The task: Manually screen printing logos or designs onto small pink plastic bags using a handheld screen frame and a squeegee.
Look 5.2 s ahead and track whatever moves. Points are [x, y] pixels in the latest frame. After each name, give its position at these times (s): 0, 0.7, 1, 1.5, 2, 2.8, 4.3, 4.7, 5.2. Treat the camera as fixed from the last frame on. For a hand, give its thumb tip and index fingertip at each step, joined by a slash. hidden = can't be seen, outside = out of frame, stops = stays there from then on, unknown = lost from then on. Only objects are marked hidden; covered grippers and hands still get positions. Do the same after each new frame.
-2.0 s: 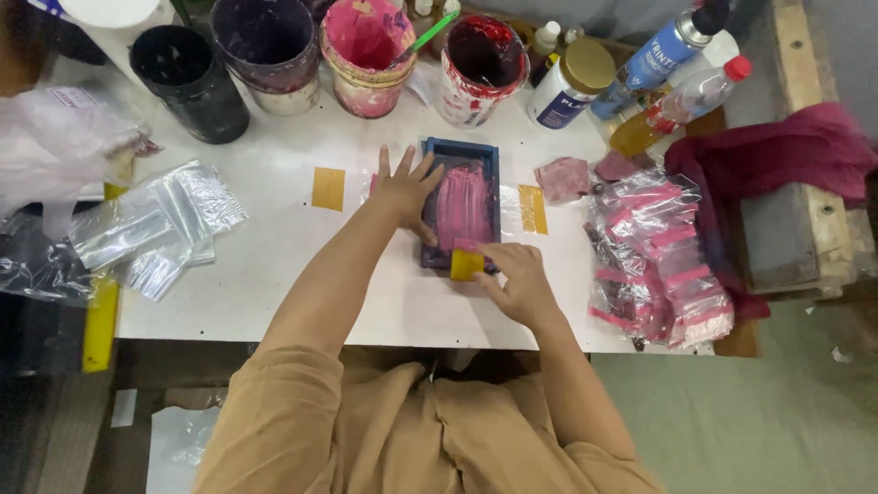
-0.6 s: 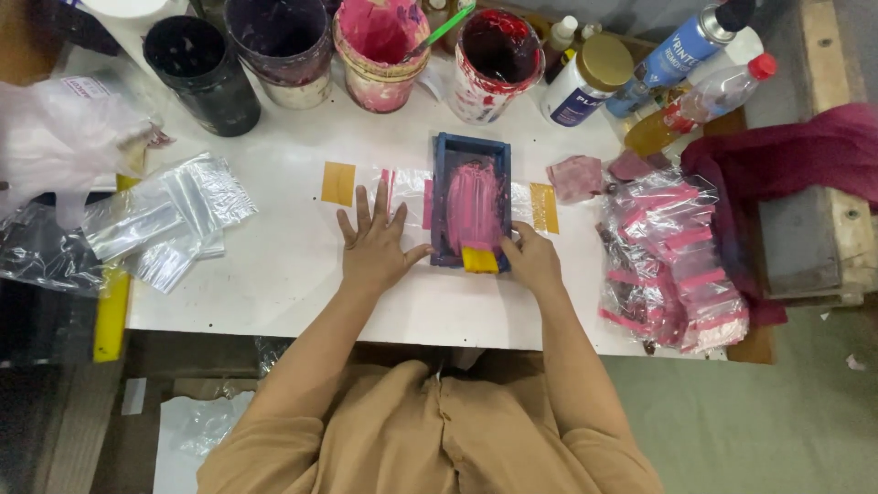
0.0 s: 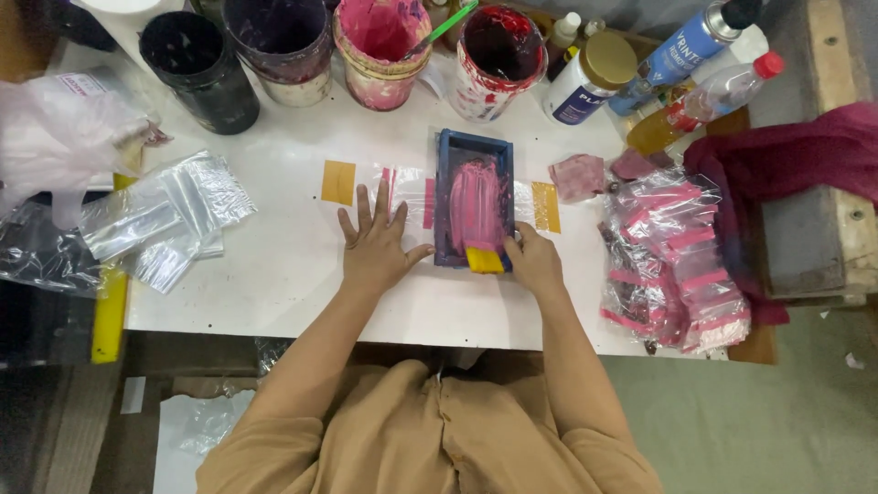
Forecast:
blue screen printing frame: [475, 200] [475, 200] [477, 198] [501, 188] [561, 205] [517, 197] [513, 198] stops
left hand: [437, 245]/[404, 208] [437, 245]/[403, 208] [435, 243]/[403, 207] [435, 244]/[403, 208] [431, 244]/[400, 199] [432, 244]/[400, 203] [430, 244]/[394, 204] [440, 246]/[409, 202] [473, 244]/[474, 165]
right hand: [505, 239]/[509, 227] [507, 237]/[510, 228] [507, 237]/[509, 227] [526, 233]/[524, 226] [584, 251]/[588, 238] [548, 234]/[554, 223] stops

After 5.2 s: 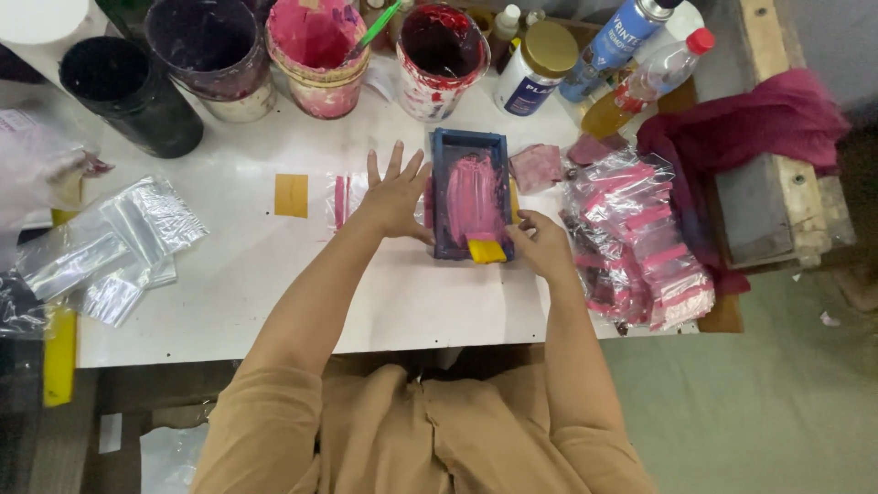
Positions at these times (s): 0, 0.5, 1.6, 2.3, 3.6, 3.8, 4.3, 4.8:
yellow squeegee: [486, 251] [486, 251] [486, 251] [484, 250] [476, 213] [475, 237] [480, 168] [472, 201]
left hand: [436, 245]/[430, 166] [406, 228]/[420, 177] [455, 253]/[448, 177] [451, 257]/[444, 175] [444, 253]/[447, 175] [449, 257]/[445, 177] [443, 220]/[449, 175] [437, 210]/[448, 175]
right hand: [510, 229]/[518, 214] [503, 230]/[514, 214] [519, 231]/[525, 208] [492, 269]/[484, 251] [491, 216]/[486, 222] [496, 245]/[491, 246] [494, 175]/[490, 166] [487, 207]/[485, 207]

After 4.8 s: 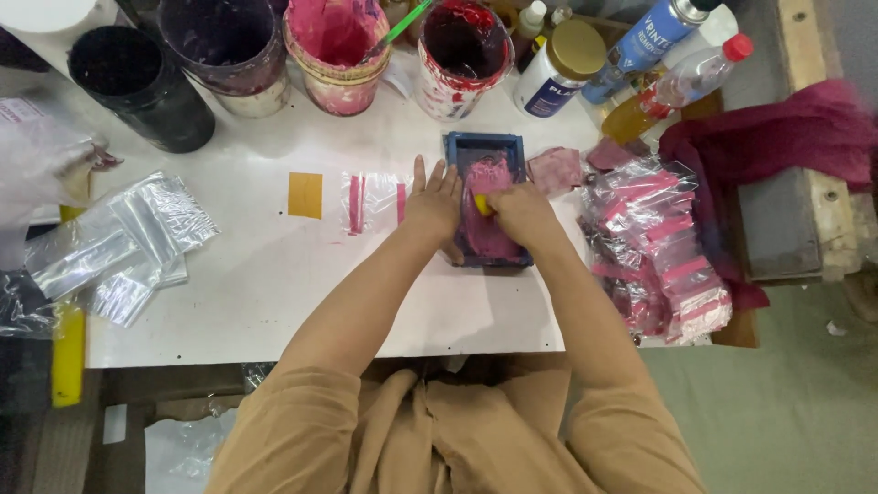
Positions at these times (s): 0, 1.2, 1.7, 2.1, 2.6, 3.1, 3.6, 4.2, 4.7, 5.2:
yellow squeegee: [483, 203] [486, 177] [484, 182] [487, 247] [495, 168] [486, 173] [490, 248] [499, 254] stops
left hand: [450, 215]/[462, 179] [451, 212]/[463, 181] [449, 213]/[463, 181] [448, 214]/[462, 180] [450, 217]/[464, 181] [451, 215]/[464, 182] [457, 241]/[462, 181] [326, 215]/[286, 176] [357, 236]/[337, 200] [359, 235]/[340, 201]
right hand: [498, 210]/[496, 210] [500, 179]/[497, 179] [495, 183]/[494, 193] [496, 250]/[496, 255] [505, 171]/[505, 171] [498, 170]/[499, 181] [508, 256]/[502, 256] [544, 235]/[541, 227] [539, 240]/[541, 234] [526, 236]/[534, 229]

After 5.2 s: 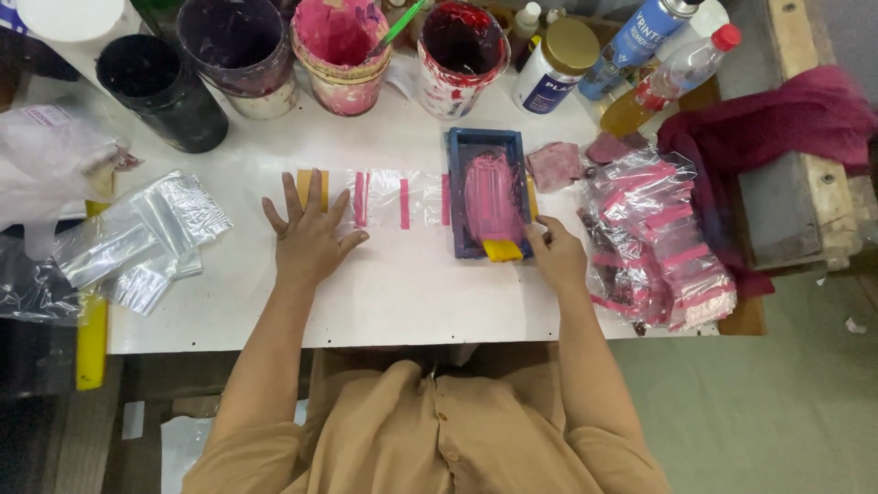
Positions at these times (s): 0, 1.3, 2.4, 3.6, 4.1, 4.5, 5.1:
blue screen printing frame: [490, 193] [492, 191] [492, 188] [495, 186] [565, 185] [505, 204] [292, 211]
left hand: [366, 228]/[348, 196] [366, 225]/[350, 200] [366, 224]/[348, 199] [364, 224]/[346, 199] [362, 225]/[343, 191] [306, 232]/[277, 205] [233, 285]/[202, 268]
right hand: [529, 227]/[537, 221] [528, 228]/[531, 221] [526, 226]/[529, 223] [524, 225]/[527, 224] [589, 237]/[587, 232] [546, 244]/[544, 238] [339, 236]/[350, 227]

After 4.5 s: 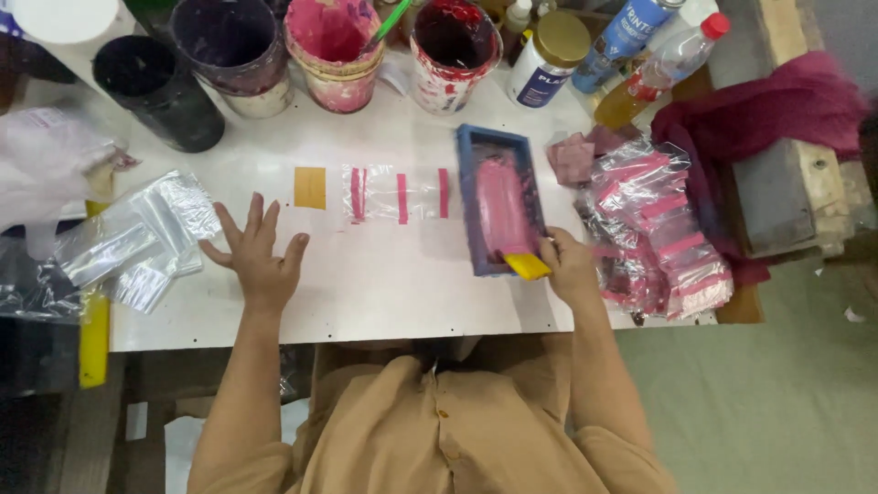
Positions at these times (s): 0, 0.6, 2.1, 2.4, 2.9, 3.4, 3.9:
blue screen printing frame: [502, 200] [288, 212] [254, 212] stops
clear plastic bag with pink stripes: [423, 195] [423, 195] [425, 197] [424, 197] [424, 196] [427, 195] [483, 207]
left hand: [305, 231]/[277, 205] [235, 285]/[203, 269] [337, 161]/[336, 155] [341, 160]/[339, 157] [343, 164]/[345, 163] [343, 160]/[346, 149] [426, 139]/[433, 132]
right hand: [543, 238]/[542, 233] [339, 235]/[349, 226] [506, 176]/[511, 161] [506, 178]/[510, 173] [509, 178]/[512, 175] [522, 191]/[524, 185] [578, 248]/[579, 243]

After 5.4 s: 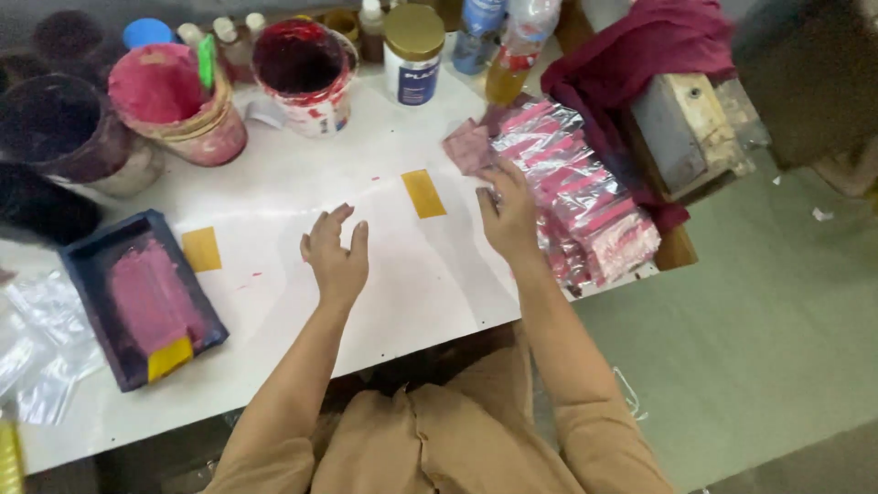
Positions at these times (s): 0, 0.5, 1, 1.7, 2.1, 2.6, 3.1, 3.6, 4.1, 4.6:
small pink-stained rag: [468, 145] [471, 150] [380, 175] [397, 152] [388, 170] [320, 201] [313, 265] [301, 252] [258, 309] [255, 271]
left hand: [361, 225]/[352, 211] [262, 281]/[263, 264] [329, 295]/[330, 283] [330, 294]/[335, 284] [332, 292]/[337, 284] [286, 309]/[309, 331] [258, 337]/[285, 352] [254, 341]/[283, 353] stops
right hand: [480, 187]/[480, 173] [471, 151]/[464, 148] [387, 194]/[378, 183] [403, 159]/[402, 169] [396, 173]/[395, 185] [334, 210]/[318, 213] [332, 274]/[318, 269] [325, 265]/[303, 255] [293, 325]/[260, 312] [281, 285]/[255, 276]

